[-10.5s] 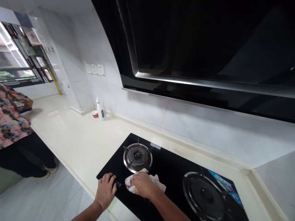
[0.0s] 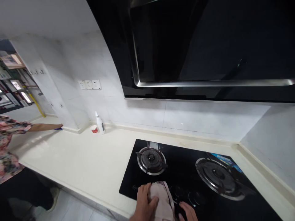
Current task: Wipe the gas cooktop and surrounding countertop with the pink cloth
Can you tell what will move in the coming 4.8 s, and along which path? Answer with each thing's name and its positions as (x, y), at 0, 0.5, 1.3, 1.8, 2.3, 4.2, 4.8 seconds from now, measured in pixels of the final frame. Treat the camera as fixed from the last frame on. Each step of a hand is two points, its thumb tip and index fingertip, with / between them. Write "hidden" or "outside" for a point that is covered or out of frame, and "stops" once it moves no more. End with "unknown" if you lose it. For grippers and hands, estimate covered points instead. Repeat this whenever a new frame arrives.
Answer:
pink cloth with purple lettering: (161, 201) (157, 198) (162, 186) (163, 204) (148, 205) (150, 205) (133, 199)
left hand: (153, 199)/(150, 185) (123, 191)/(121, 184) (124, 186)/(122, 182) (122, 184)/(121, 182) (123, 184)/(121, 180) (121, 185)/(121, 180) (128, 205)/(129, 194)

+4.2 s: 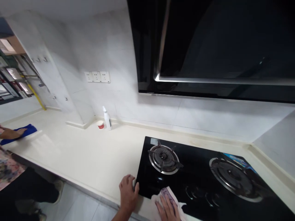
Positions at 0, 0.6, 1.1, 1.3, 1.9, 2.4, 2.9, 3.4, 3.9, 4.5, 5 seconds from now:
pink cloth with purple lettering: (166, 204) (150, 199) (146, 196) (132, 188) (142, 190) (156, 203) (104, 189) (134, 188) (132, 172) (147, 188) (156, 193)
left hand: (136, 184)/(135, 179) (146, 205)/(146, 193) (143, 208)/(145, 198) (130, 191)/(128, 184) (145, 190)/(143, 184) (154, 218)/(154, 208) (103, 198)/(103, 190) (134, 198)/(133, 191) (133, 178)/(132, 169) (152, 198)/(152, 189) (157, 211)/(157, 197)
right hand: outside/(155, 202) (160, 197)/(158, 186) (176, 204)/(177, 191) (177, 204)/(177, 191) stops

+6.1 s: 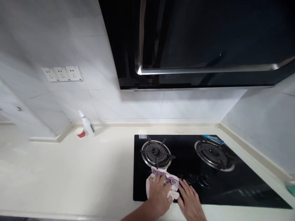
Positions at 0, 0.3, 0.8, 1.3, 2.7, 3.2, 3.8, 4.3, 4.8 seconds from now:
pink cloth with purple lettering: (163, 184) (158, 199) (153, 188) (134, 166) (133, 199) (102, 196) (154, 213) (131, 210) (123, 193)
left hand: (173, 197)/(172, 185) outside/(166, 211) (156, 196)/(156, 186) (133, 166)/(134, 162) (134, 211)/(131, 202) (104, 202)/(99, 195) outside outside/(129, 213) (125, 196)/(123, 192)

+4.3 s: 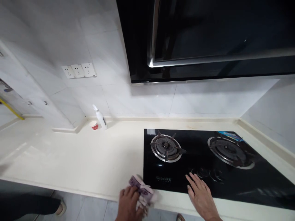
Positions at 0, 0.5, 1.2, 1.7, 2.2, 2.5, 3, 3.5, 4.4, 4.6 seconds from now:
pink cloth with purple lettering: (142, 193) (134, 179) (158, 180) (174, 179) (183, 172) (182, 177) (243, 198) (227, 168) (200, 156) (195, 159)
left hand: (143, 207)/(140, 196) (136, 181)/(135, 178) (160, 187)/(158, 180) (153, 174)/(151, 168) (132, 169)/(129, 166) stops
right hand: (188, 187)/(186, 176) (189, 186)/(186, 175) (188, 186)/(185, 176) (174, 184)/(172, 171) (175, 177)/(177, 167) (176, 181)/(177, 172) (240, 201)/(235, 188) (217, 162)/(215, 158) (192, 158)/(190, 152) (187, 164)/(182, 158)

